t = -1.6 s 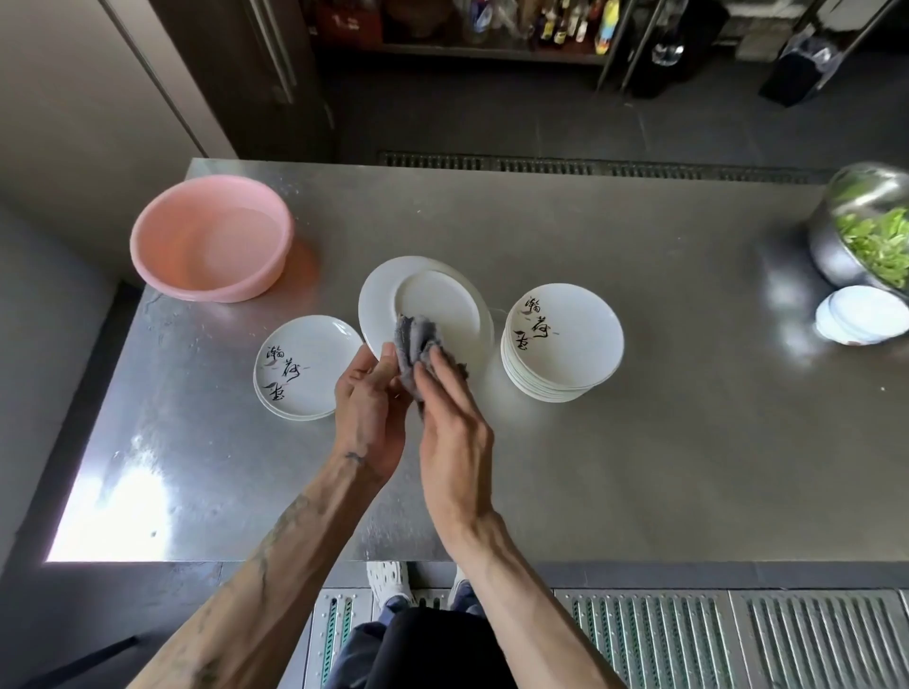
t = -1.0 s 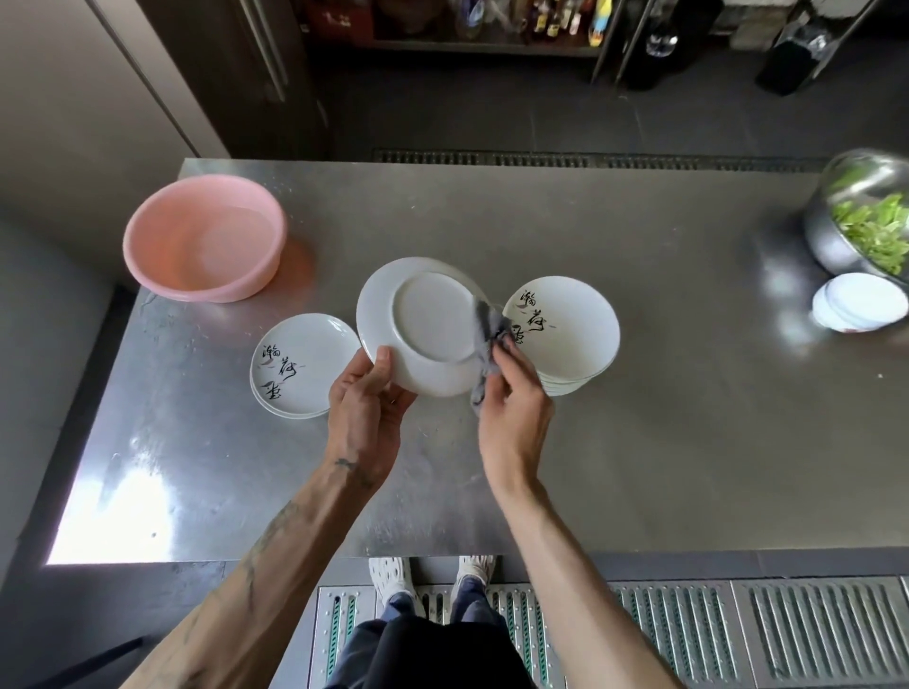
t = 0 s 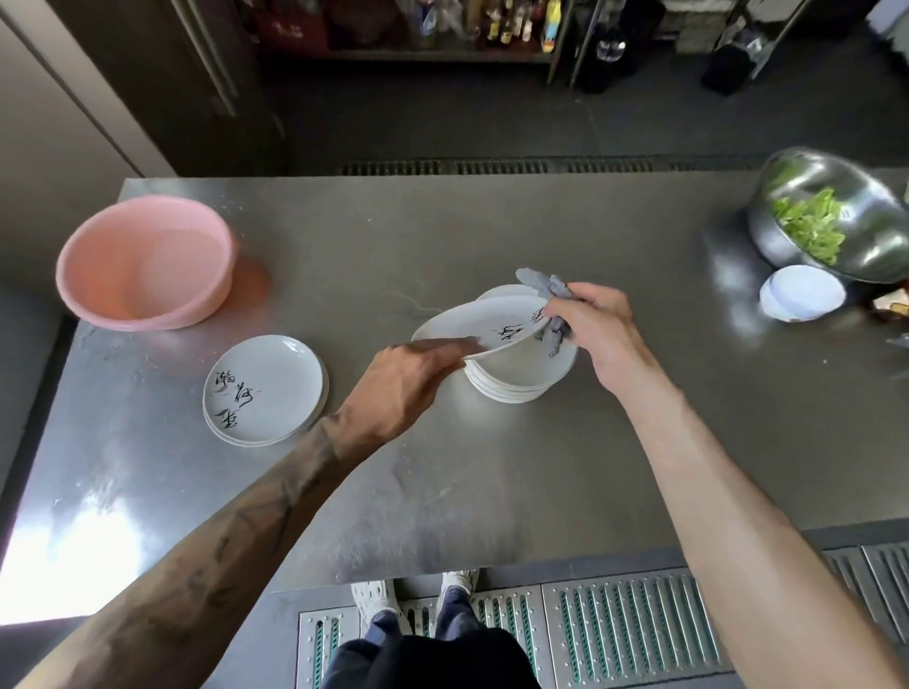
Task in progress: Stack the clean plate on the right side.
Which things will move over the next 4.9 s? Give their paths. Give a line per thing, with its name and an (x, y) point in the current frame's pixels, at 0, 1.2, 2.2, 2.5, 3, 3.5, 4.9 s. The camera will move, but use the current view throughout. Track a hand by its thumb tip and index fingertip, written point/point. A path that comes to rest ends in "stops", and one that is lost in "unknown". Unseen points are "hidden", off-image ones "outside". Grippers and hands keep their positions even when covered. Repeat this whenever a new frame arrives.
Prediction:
gray cloth: (550, 301) (596, 339) (383, 389) (376, 397) (398, 406) (410, 418) (371, 438)
white plate with black calligraphy: (481, 325) (524, 327) (518, 331) stops
white plate with black calligraphy: (263, 388) (263, 388) (269, 388) (271, 392) (382, 426) (403, 454) (415, 449)
left hand: (459, 359)/(482, 340) (499, 380)/(479, 312) (218, 426)/(206, 403) (226, 428)/(216, 417) (322, 447)/(325, 416) (387, 499)/(350, 431) (392, 496)/(358, 430)
right hand: (549, 316)/(550, 317) (587, 355)/(590, 322) (384, 392)/(373, 373) (377, 399)/(365, 377) (407, 422)/(384, 406) (419, 444)/(416, 415) (385, 469)/(368, 453)

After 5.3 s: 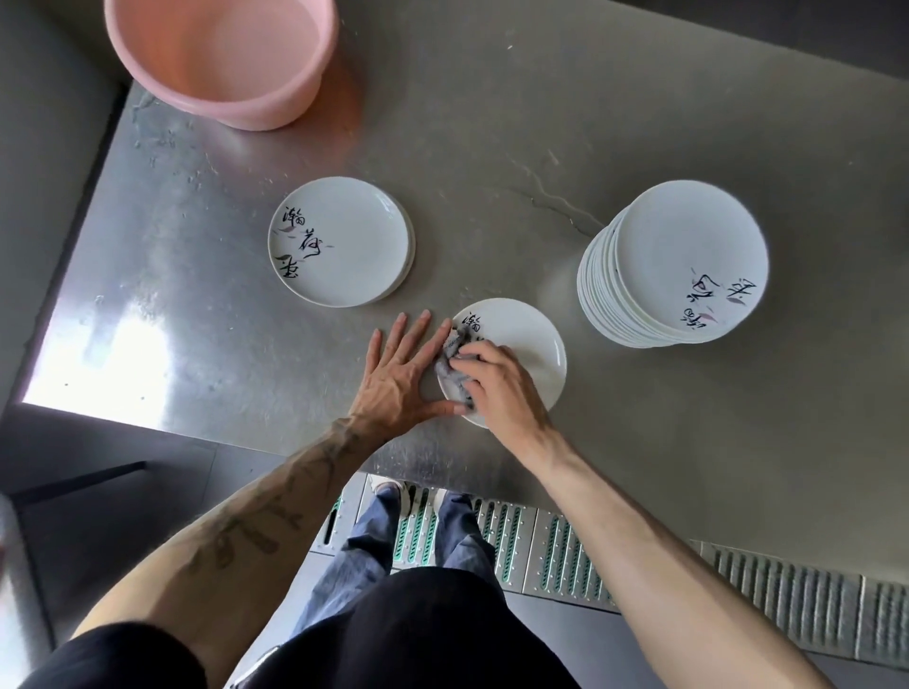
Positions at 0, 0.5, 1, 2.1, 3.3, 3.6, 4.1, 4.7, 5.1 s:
gray cloth: (454, 362) (453, 369) (486, 352) (499, 369) (494, 385) (488, 394) (522, 321) (531, 327) (544, 335)
left hand: (467, 409)/(442, 320) (470, 413)/(447, 322) (473, 414)/(451, 322) (476, 417)/(456, 323) stops
right hand: (471, 384)/(454, 362) (472, 401)/(452, 384) (512, 390)/(492, 371) (504, 410)/(500, 383) (501, 415)/(498, 400) (507, 427)/(499, 409) (555, 355)/(540, 341) (547, 359)/(540, 342) (565, 369)/(555, 350)

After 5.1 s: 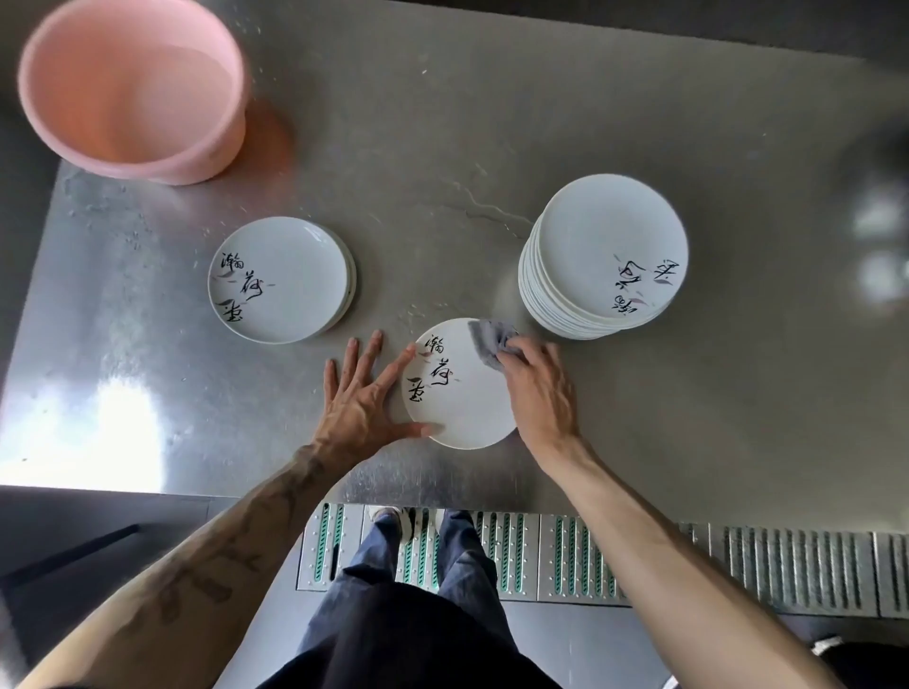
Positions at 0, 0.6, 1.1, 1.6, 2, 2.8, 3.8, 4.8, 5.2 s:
gray cloth: (491, 341) (520, 383) (524, 305) (459, 252) (429, 239) (377, 256) (418, 272) (489, 231) (472, 243)
white plate with black calligraphy: (463, 384) (466, 378) (463, 321) (459, 345) (448, 343) (439, 316) (429, 290) (417, 283) (404, 259)
left hand: (435, 431)/(410, 342) (441, 423)/(448, 379) (435, 348)/(409, 375) (416, 350)/(427, 344) (401, 347)/(414, 346) (377, 330)/(396, 321) (372, 311)/(391, 293) (351, 313)/(375, 287) (349, 296)/(362, 271)
right hand: (517, 372)/(504, 354) (520, 405)/(523, 385) (528, 331)/(532, 309) (489, 288)/(478, 254) (466, 273)/(448, 239) (451, 305)/(424, 257) (446, 329)/(426, 282) (514, 255)/(499, 215) (498, 293)/(491, 250)

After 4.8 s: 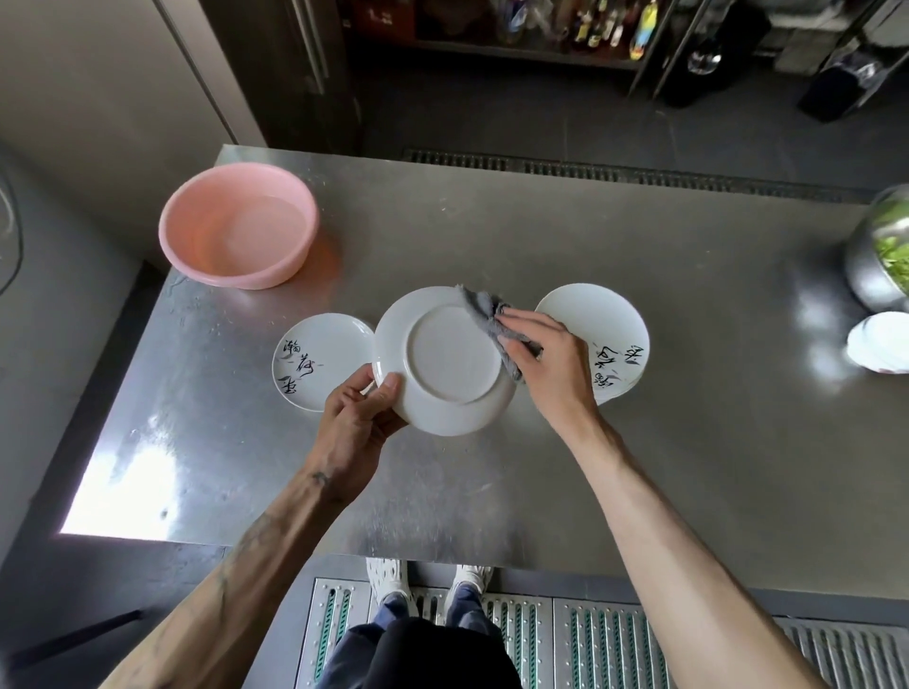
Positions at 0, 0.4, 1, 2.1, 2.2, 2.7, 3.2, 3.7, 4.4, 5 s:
gray cloth: (494, 324) (483, 332) (446, 353) (407, 327) (452, 298) (574, 303) (654, 310) (661, 328) (576, 333) (453, 369)
white plate with black calligraphy: (445, 359) (435, 342) (430, 331) (465, 379) (472, 377) (522, 329) (579, 322) (589, 329) (594, 336) (594, 336)
left hand: (399, 379)/(414, 362) (395, 368)/(405, 351) (409, 367)/(414, 346) (440, 385)/(445, 391) (438, 381)/(444, 385) (493, 348)/(492, 344) (547, 357)/(520, 309) (559, 378)/(539, 315) (497, 366)/(476, 332) (293, 391)/(278, 384)
right hand: (512, 340)/(501, 313) (501, 366)/(496, 337) (460, 397)/(457, 363) (441, 343)/(418, 323) (479, 316)/(464, 295) (571, 305)/(576, 312) (639, 333)/(652, 329) (645, 350)/(652, 329) (574, 338)/(572, 343) (457, 373)/(450, 376)

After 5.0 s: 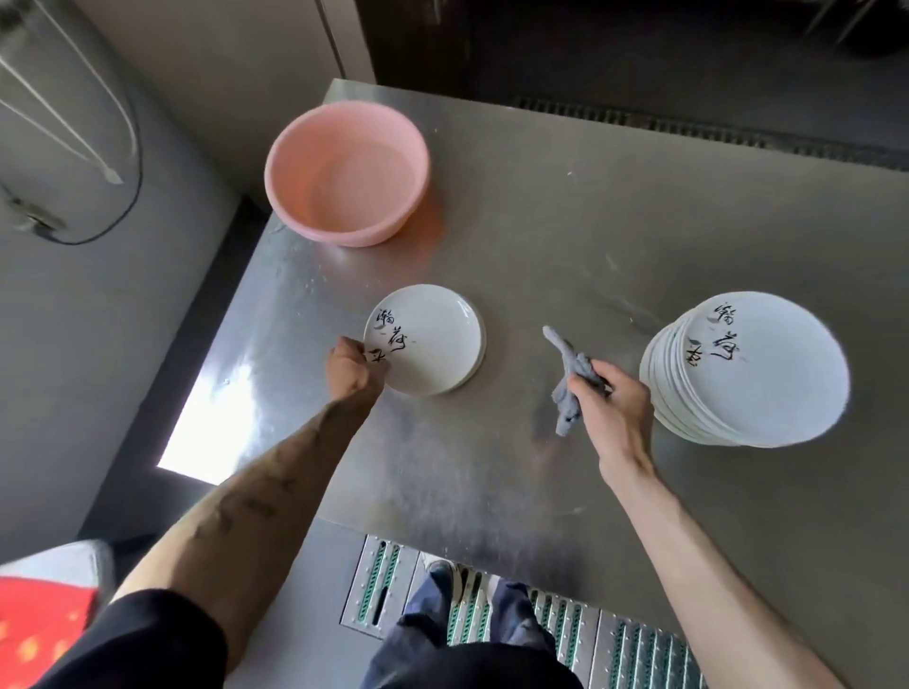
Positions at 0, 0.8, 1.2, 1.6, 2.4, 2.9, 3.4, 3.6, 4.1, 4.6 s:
gray cloth: (572, 378) (583, 423) (568, 415) (517, 408) (554, 392) (511, 450) (555, 419) (535, 424) (536, 445) (550, 436)
white plate with black calligraphy: (422, 340) (535, 437) (549, 447) (554, 446) (554, 447) (559, 450) (561, 453) stops
left hand: (382, 365)/(367, 355) (478, 426)/(485, 410) (528, 470)/(498, 400) (533, 498)/(496, 402) (534, 497)/(499, 401) (536, 501)/(507, 404) (542, 505)/(512, 403) stops
right hand: (576, 384)/(568, 386) (581, 430)/(580, 414) (574, 447)/(573, 423) (512, 455)/(504, 432) (565, 429)/(556, 406) (525, 481)/(508, 464) (574, 455)/(558, 433) (551, 463)/(535, 445) (554, 488)/(536, 467) (575, 475)/(560, 450)

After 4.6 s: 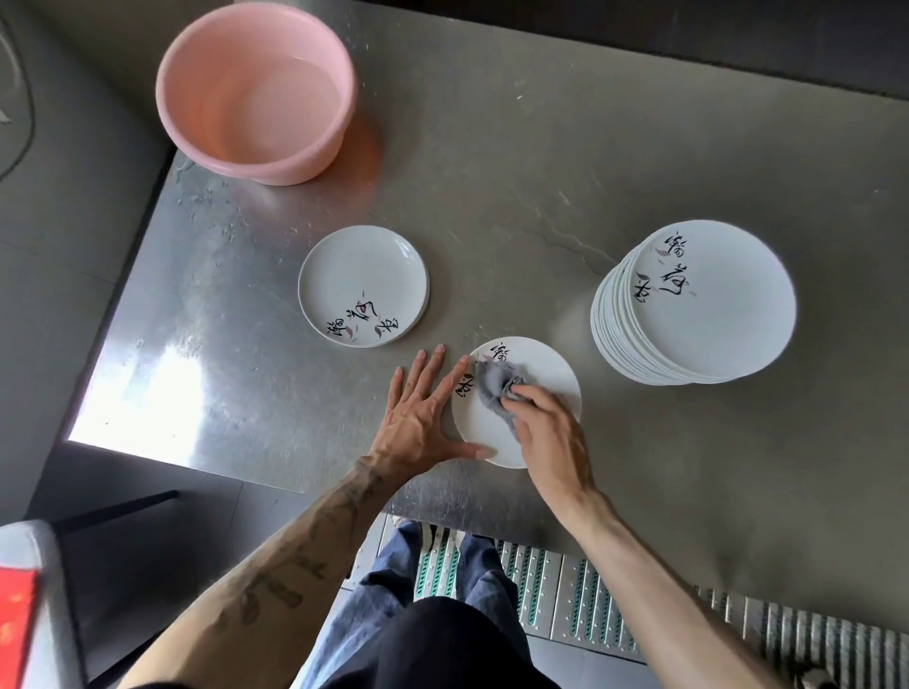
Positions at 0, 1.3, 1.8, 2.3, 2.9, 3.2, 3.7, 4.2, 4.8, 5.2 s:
gray cloth: (497, 385) (507, 420) (552, 363) (561, 442) (612, 405) (601, 320) (532, 292) (619, 334) (593, 282) (586, 288)
white plate with black calligraphy: (516, 402) (522, 408) (521, 407) (524, 408) (538, 380) (555, 381) (536, 392) (530, 357) stops
left hand: (491, 454)/(461, 352) (492, 459)/(467, 357) (492, 459)/(467, 358) (496, 482)/(507, 400) (525, 411)/(529, 396) (519, 389)/(530, 377) (503, 394)/(510, 360) (477, 376)/(487, 337) (475, 369)/(488, 333) (474, 366)/(486, 331)
right hand: (523, 423)/(508, 399) (531, 462)/(515, 438) (580, 409)/(562, 380) (553, 469)/(562, 442) (602, 426)/(621, 402) (610, 356)/(609, 322) (555, 348)/(535, 307) (624, 343)/(614, 333) (611, 344)/(603, 295) (603, 346)/(595, 299)

